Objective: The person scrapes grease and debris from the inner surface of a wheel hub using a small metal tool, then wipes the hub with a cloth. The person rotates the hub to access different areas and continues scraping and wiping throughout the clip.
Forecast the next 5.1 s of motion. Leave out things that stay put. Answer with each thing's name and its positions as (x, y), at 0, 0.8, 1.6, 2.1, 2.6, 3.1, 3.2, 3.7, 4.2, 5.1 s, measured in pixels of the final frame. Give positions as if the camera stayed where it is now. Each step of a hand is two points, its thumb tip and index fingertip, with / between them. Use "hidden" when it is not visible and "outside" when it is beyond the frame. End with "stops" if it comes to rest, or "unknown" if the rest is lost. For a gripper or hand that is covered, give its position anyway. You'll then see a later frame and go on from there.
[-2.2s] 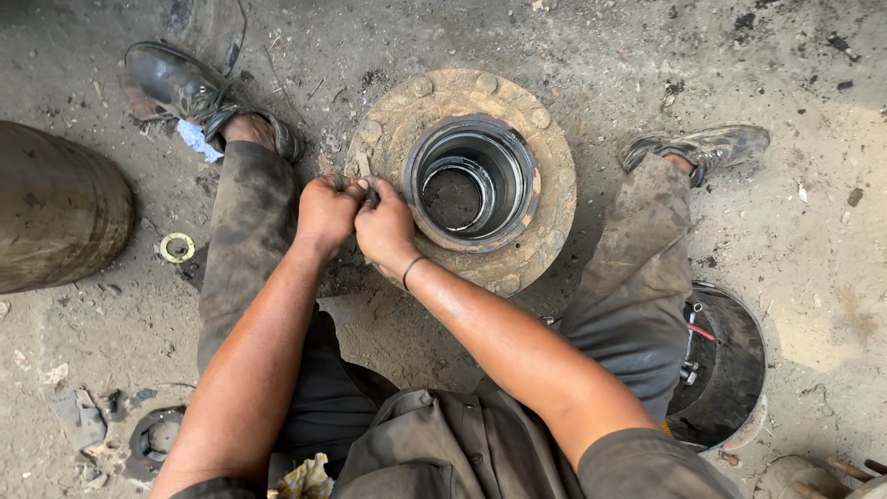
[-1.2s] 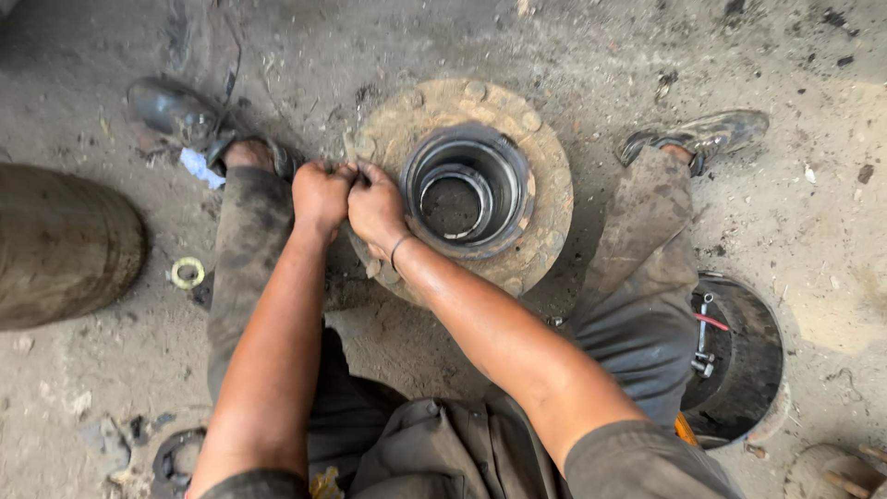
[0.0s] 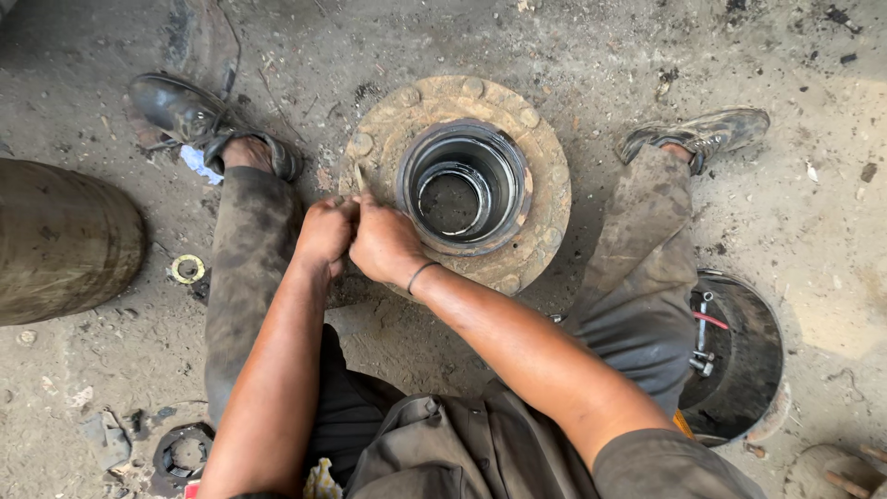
small metal scraping knife: (363, 189) (373, 180) (380, 179) (354, 229) (365, 230) (353, 227) (359, 227) (356, 230) (355, 197) (355, 222)
left hand: (358, 195)/(367, 196) (356, 203)/(365, 207) (255, 216)/(258, 217) (263, 208)/(266, 208) (265, 213)/(269, 217) (267, 211)/(270, 216) (266, 210)/(270, 216) (270, 206)/(273, 210) (271, 206)/(274, 209) (279, 208)/(281, 210)
right hand: (365, 237)/(372, 185) (368, 228)/(380, 182) (385, 233)/(390, 182) (386, 252)/(360, 207) (395, 259)/(372, 222) (366, 248)/(360, 217) (373, 252)/(371, 225) (360, 233)/(351, 208) (359, 222)/(351, 195) (347, 251)/(350, 223)

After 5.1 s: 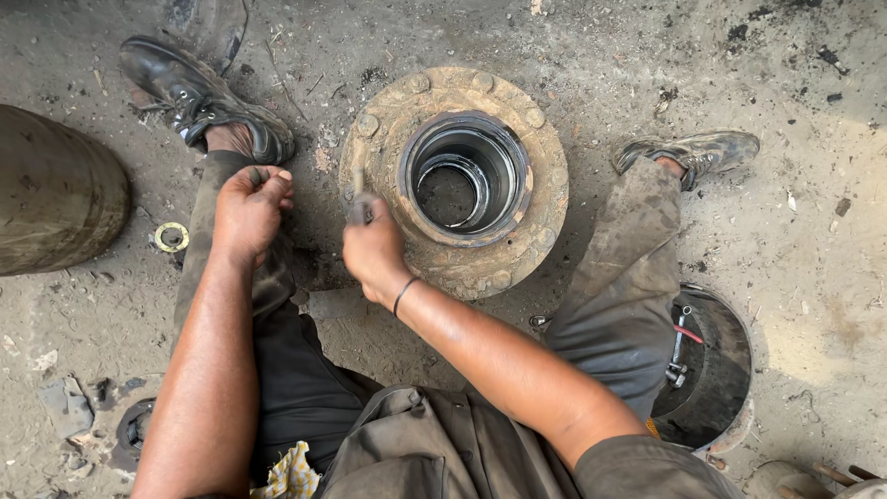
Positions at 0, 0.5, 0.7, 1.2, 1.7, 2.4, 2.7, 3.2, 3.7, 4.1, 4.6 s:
small metal scraping knife: (362, 200) (363, 214) (360, 205) (363, 174) (360, 187) (384, 249) (379, 245) (374, 250) stops
left hand: (288, 176)/(288, 179) (339, 211)/(337, 198) (350, 208)/(351, 206) (361, 176)/(368, 177) (355, 184)/(358, 189) (370, 250)/(366, 262) (377, 252)/(373, 263) (373, 259)/(369, 270) (371, 254)/(367, 266) (371, 262)/(368, 266) (371, 254)/(366, 260)
right hand: (352, 228)/(357, 201) (370, 255)/(373, 211) (341, 237)/(346, 197) (352, 199)/(344, 176) (351, 215)/(348, 181) (390, 274)/(383, 239) (392, 276)/(380, 250) (389, 281)/(382, 251) (389, 280)/(381, 249) (392, 288)/(383, 253) (372, 260)/(362, 235)

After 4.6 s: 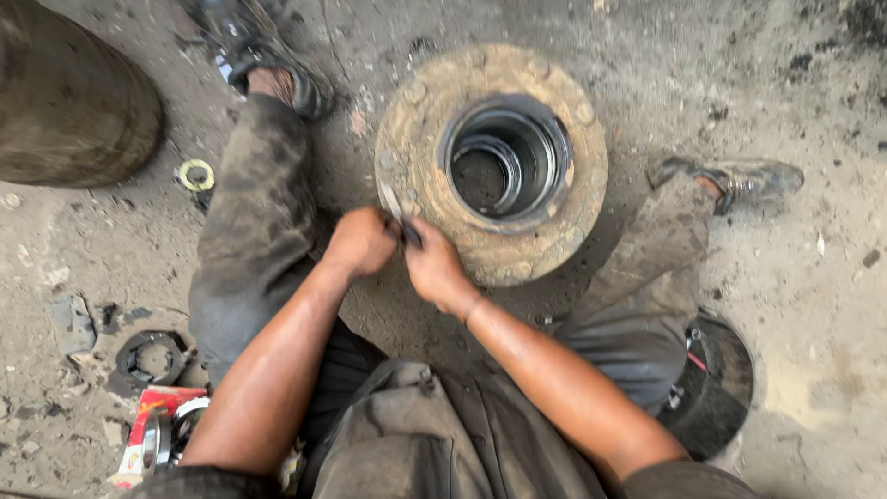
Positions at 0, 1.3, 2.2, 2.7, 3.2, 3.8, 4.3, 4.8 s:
small metal scraping knife: (401, 219) (409, 242) (409, 235) (418, 236) (449, 257) (450, 273) stops
yellow checkered cloth: (291, 467) (291, 467) (291, 467) (291, 467) outside (270, 386) (347, 385) (427, 385)
left hand: (395, 220)/(388, 226) (412, 234)/(404, 250) (406, 231)/(396, 248) (393, 217)/(381, 218) (198, 193)/(190, 189) (370, 323)/(364, 313) (367, 306)/(360, 295) (395, 317)/(388, 301)
right hand: (397, 228)/(390, 200) (415, 260)/(411, 231) (411, 262)/(412, 230) (422, 266)/(423, 236) (451, 285)/(444, 268) (450, 305)/(455, 276) (455, 310)/(461, 280) (457, 312)/(463, 278)

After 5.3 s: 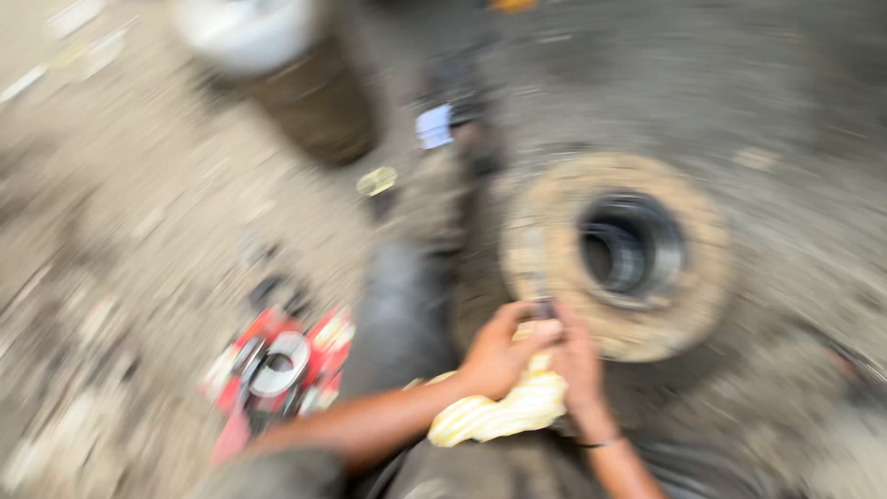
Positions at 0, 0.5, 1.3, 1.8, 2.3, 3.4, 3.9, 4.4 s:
small metal scraping knife: (541, 294) (465, 268) (384, 159) (406, 157) (414, 163) (422, 170) (428, 168) (393, 119)
yellow checkered cloth: (510, 399) (496, 359) (532, 232) (500, 272) (523, 274) (638, 291) (683, 229) (675, 183)
left hand: (548, 330)/(540, 312) (489, 270)/(505, 282) (406, 177)/(417, 190) (425, 173)/(423, 190) (435, 175)/(427, 190) (442, 188)/(432, 204) (451, 187)/(438, 203) (409, 148)/(408, 161)
right hand: (546, 331)/(549, 296) (488, 307)/(489, 252) (562, 231)/(550, 217) (527, 286)/(525, 249) (516, 306)/(502, 275) (618, 327)/(616, 292) (663, 268)/(686, 236) (673, 221)/(679, 200)

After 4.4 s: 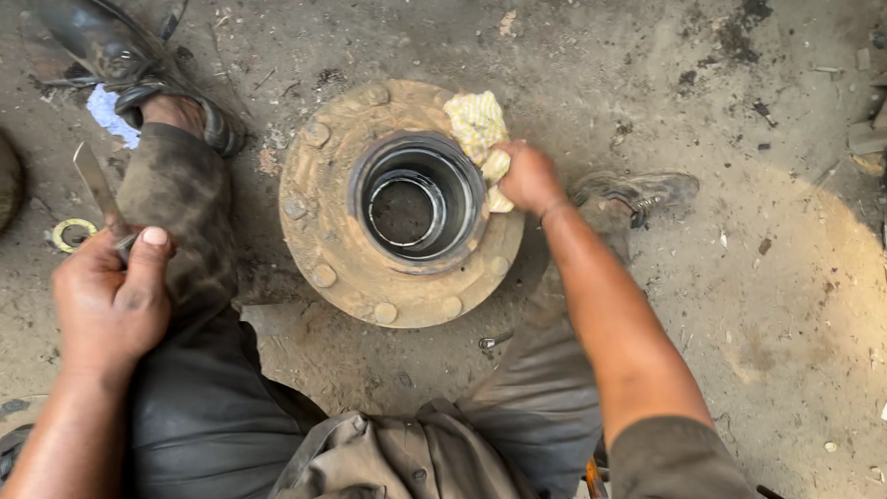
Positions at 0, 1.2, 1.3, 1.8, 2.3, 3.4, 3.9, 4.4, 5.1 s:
small metal scraping knife: (108, 208) (142, 213) (136, 206) (167, 209) (176, 197) (167, 194) (212, 218) (399, 276) (482, 329)
yellow checkered cloth: (480, 139) (335, 158) (354, 138) (428, 275) (399, 297) (881, 219) (771, 394) (442, 259) (377, 350)
left hand: (157, 235)/(168, 246) (180, 230)/(183, 247) (180, 227)/(183, 246) (200, 227)/(186, 253) (213, 219)/(192, 249) (201, 229)/(185, 256) (242, 222)/(237, 246) (427, 304)/(447, 307) (415, 356)/(399, 347)
right hand: (492, 170)/(489, 148) (309, 231)/(302, 179) (305, 201)/(305, 152) (415, 329)/(391, 301) (380, 328)/(347, 285) outside (801, 371)/(831, 377) (450, 366)/(436, 301) (479, 311)/(469, 311)

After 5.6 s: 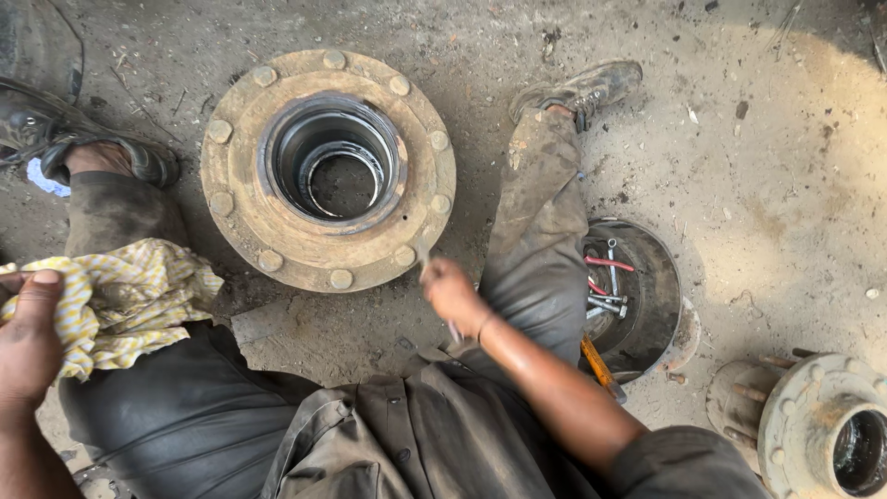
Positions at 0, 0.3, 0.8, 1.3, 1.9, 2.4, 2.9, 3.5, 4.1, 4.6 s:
rusty metal wheel hub: (328, 169) (328, 169) (328, 169) (329, 161) (353, 121) (402, 22) (380, 44) (350, 59) stops
small metal scraping knife: (438, 287) (442, 288) (448, 275) (429, 286) (461, 245) (469, 167) (458, 195) (439, 239) (435, 285) (397, 200)
yellow checkered cloth: (122, 298) (136, 302) (136, 303) (259, 276) (302, 248) (373, 59) (333, 86) (321, 273) (286, 370) outside
left hand: (50, 275)/(68, 285) (73, 277)/(80, 289) (73, 285)/(81, 291) (215, 210)/(237, 250) (259, 182)/(280, 195) (357, 11)/(345, 10) (318, 78)/(281, 51) (306, 240)/(307, 231) (220, 443)/(230, 414) outside
right hand: (428, 263)/(421, 274) (429, 263)/(426, 272) (436, 260)/(432, 270) (428, 239)/(420, 245) (457, 204)/(451, 215) (475, 113)/(463, 120) (448, 162)/(444, 162) (425, 217)/(422, 216) (424, 269)/(417, 262) (402, 243)/(388, 212)

